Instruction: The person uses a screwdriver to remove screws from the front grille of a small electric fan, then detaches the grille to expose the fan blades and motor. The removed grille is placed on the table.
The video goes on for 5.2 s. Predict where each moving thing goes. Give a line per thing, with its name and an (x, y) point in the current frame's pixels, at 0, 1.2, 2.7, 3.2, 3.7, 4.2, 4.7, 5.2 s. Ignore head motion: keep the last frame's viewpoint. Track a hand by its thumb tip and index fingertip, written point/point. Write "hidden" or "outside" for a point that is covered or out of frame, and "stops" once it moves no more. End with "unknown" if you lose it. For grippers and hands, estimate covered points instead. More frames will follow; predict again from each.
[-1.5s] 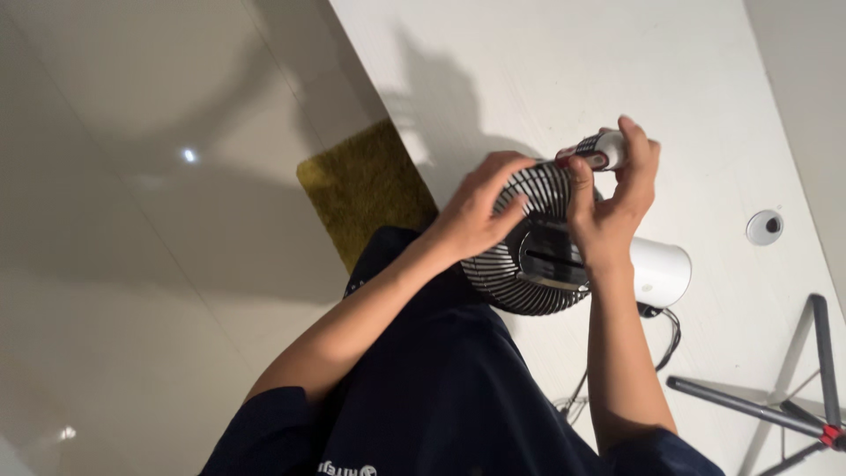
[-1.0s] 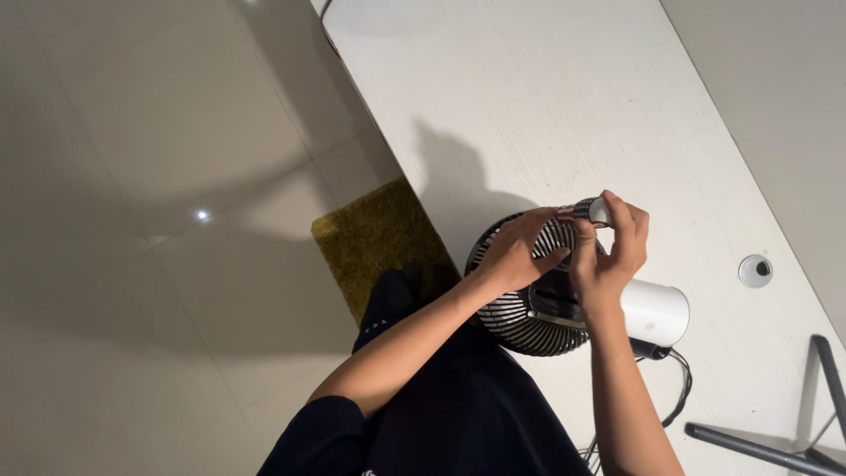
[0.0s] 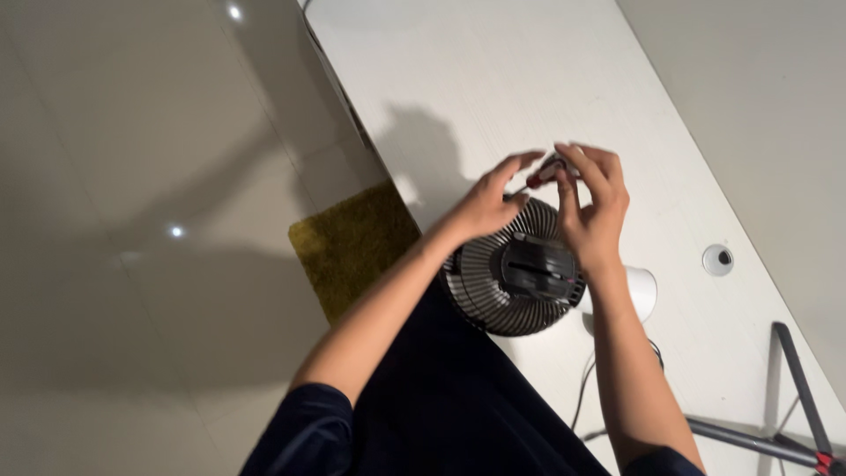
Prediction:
left hand: (531, 195)/(541, 149) (549, 187)/(552, 160) (547, 188)/(552, 152) (547, 189)/(553, 154) (540, 189)/(547, 152) (537, 187)/(541, 157) (539, 191)/(541, 159) (539, 182)/(536, 157)
right hand: (559, 169)/(561, 147) (549, 171)/(554, 146) (551, 171)/(567, 137) (553, 169)/(568, 137) (545, 169)/(556, 138) (544, 170)/(555, 143) (541, 173)/(551, 147) (549, 177)/(559, 150)

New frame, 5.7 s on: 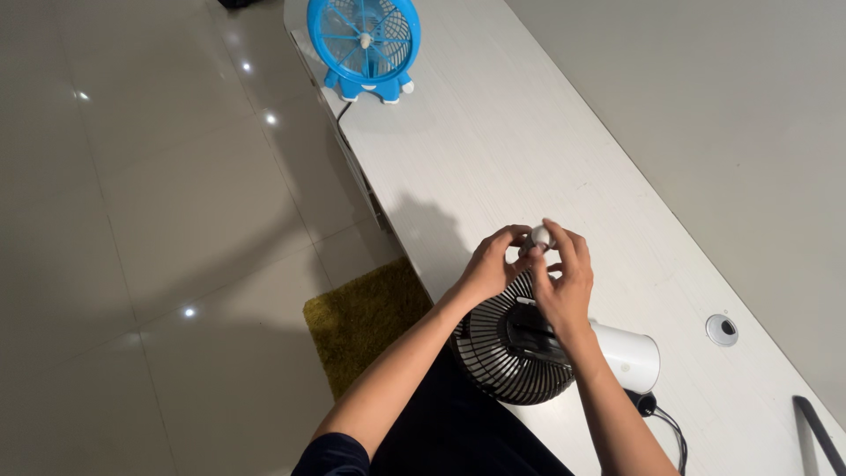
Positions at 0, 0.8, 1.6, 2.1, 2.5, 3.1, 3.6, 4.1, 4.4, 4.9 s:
left hand: (531, 257)/(531, 233) (538, 262)/(535, 242) (538, 264)/(536, 244) (540, 261)/(538, 244) (543, 261)/(538, 247) (540, 267)/(538, 243) (540, 258)/(537, 237) (545, 261)/(543, 244) (545, 254)/(528, 249) (541, 254)/(525, 253)

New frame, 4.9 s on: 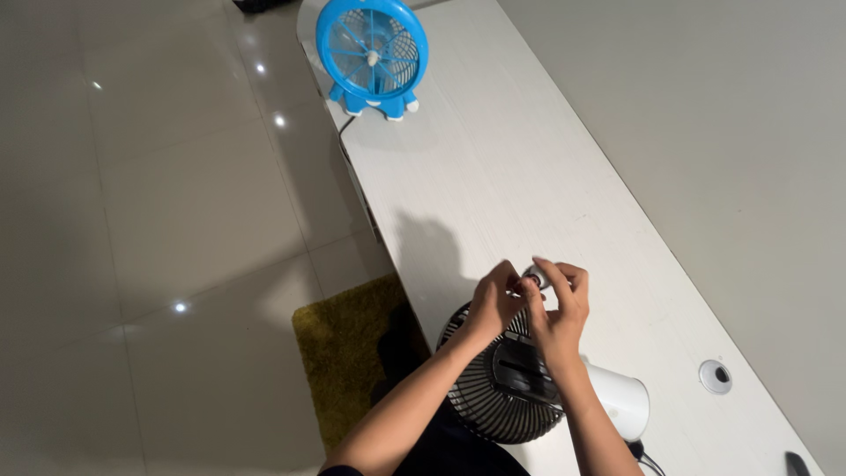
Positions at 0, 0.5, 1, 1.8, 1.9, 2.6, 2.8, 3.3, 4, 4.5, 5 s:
screwdriver with stars-and-stripes handle: (531, 279) (530, 280) (527, 282) (530, 272) (529, 272) (552, 284) (575, 292) (661, 335) (653, 351) (611, 305) (534, 275)
left hand: (533, 288)/(517, 285) (532, 290)/(524, 279) (529, 307)/(522, 282) (506, 341)/(494, 307) (507, 343)/(494, 309) (503, 347)/(493, 310) (502, 344)/(492, 311) (510, 325)/(507, 291) (546, 328)/(548, 299) (489, 305)/(480, 292) (488, 318)/(482, 303)
right hand: (527, 281)/(539, 261) (528, 286)/(537, 262) (528, 291)/(546, 268) (533, 283)/(559, 265) (538, 288)/(563, 266) (563, 303)/(606, 286) (593, 302)/(648, 296) (675, 346)/(740, 358) (663, 366)/(726, 376) (635, 315)/(694, 322) (539, 279)/(563, 258)

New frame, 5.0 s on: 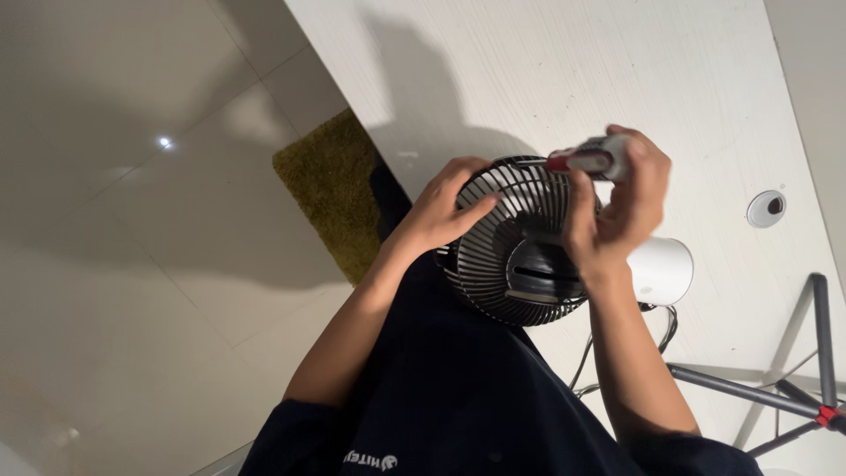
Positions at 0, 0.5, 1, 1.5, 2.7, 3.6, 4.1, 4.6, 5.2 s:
left hand: (497, 197)/(488, 167) (517, 168)/(528, 124) (580, 176)/(581, 141) (584, 165)/(570, 139) (561, 167)/(572, 126) (565, 170)/(566, 142) (562, 171)/(562, 141) (564, 178)/(567, 135) (556, 182)/(568, 147)
right hand: (580, 163)/(632, 135) (595, 156)/(603, 126) (588, 180)/(609, 157) (593, 169)/(596, 138) (588, 171)/(613, 134) (574, 176)/(592, 143) (570, 178)/(587, 149) (572, 188)/(606, 155) (585, 185)/(607, 155)

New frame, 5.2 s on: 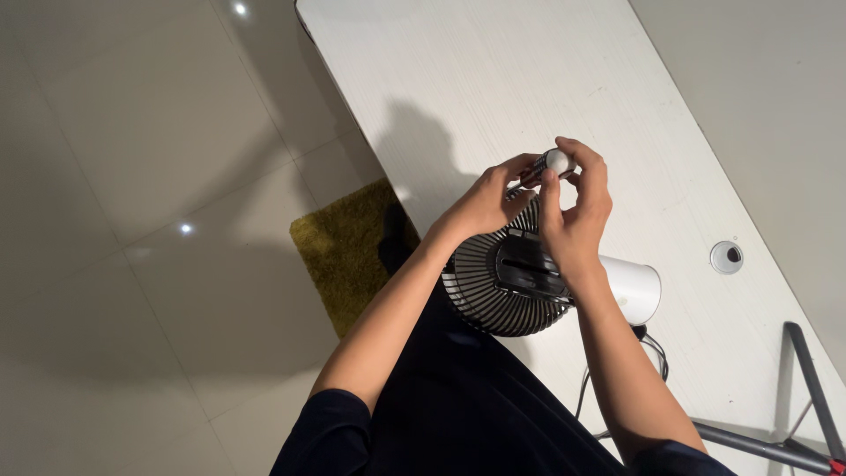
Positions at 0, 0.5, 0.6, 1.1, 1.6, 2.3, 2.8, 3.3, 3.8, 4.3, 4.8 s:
screwdriver with stars-and-stripes handle: (541, 171) (539, 173) (538, 173) (541, 176) (540, 177) (542, 182) (539, 191) (534, 196) stops
left hand: (535, 191)/(542, 162) (538, 190)/(540, 165) (536, 191)/(541, 169) (530, 192)/(537, 176) (539, 194)/(540, 176) (526, 193)/(523, 190) (520, 208)/(520, 198) (516, 207)/(511, 200) (507, 180)/(539, 190) (503, 217)/(542, 219) (494, 217)/(529, 213)
right hand: (550, 166)/(562, 139) (551, 172)/(558, 148) (548, 175)/(553, 156) (548, 171)/(559, 150) (542, 180)/(552, 158) (552, 187)/(565, 153) (542, 192)/(562, 159) (524, 181)/(565, 155) (523, 182)/(565, 169) (535, 190)/(578, 189) (538, 178)/(583, 183)

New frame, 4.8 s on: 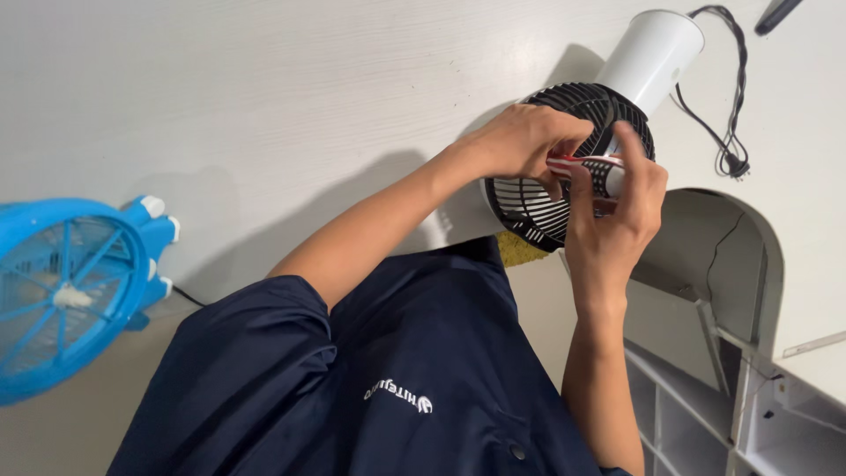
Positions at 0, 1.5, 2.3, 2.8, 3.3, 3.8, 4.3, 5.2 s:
small black and white electric fan: (582, 152) (582, 152) (578, 158) (575, 149) (608, 144) (601, 121) (660, 89) (646, 104)
screwdriver with stars-and-stripes handle: (578, 168) (572, 217) (663, 293) (671, 221) (711, 178) (699, 162) (714, 167) (717, 174)
left hand: (554, 198)/(560, 155) (533, 227)/(548, 204) (515, 197)/(492, 138) (484, 166)/(475, 158) (522, 182)/(508, 175) (513, 131)/(486, 131) (616, 113)/(585, 65) (662, 182)/(673, 123)
right hand: (575, 174)/(615, 132) (599, 216)/(654, 189) (663, 258)/(676, 261) (646, 206)/(677, 166) (691, 168)/(689, 132) (678, 166)/(674, 124) (699, 168)/(694, 108) (717, 145)/(702, 113)

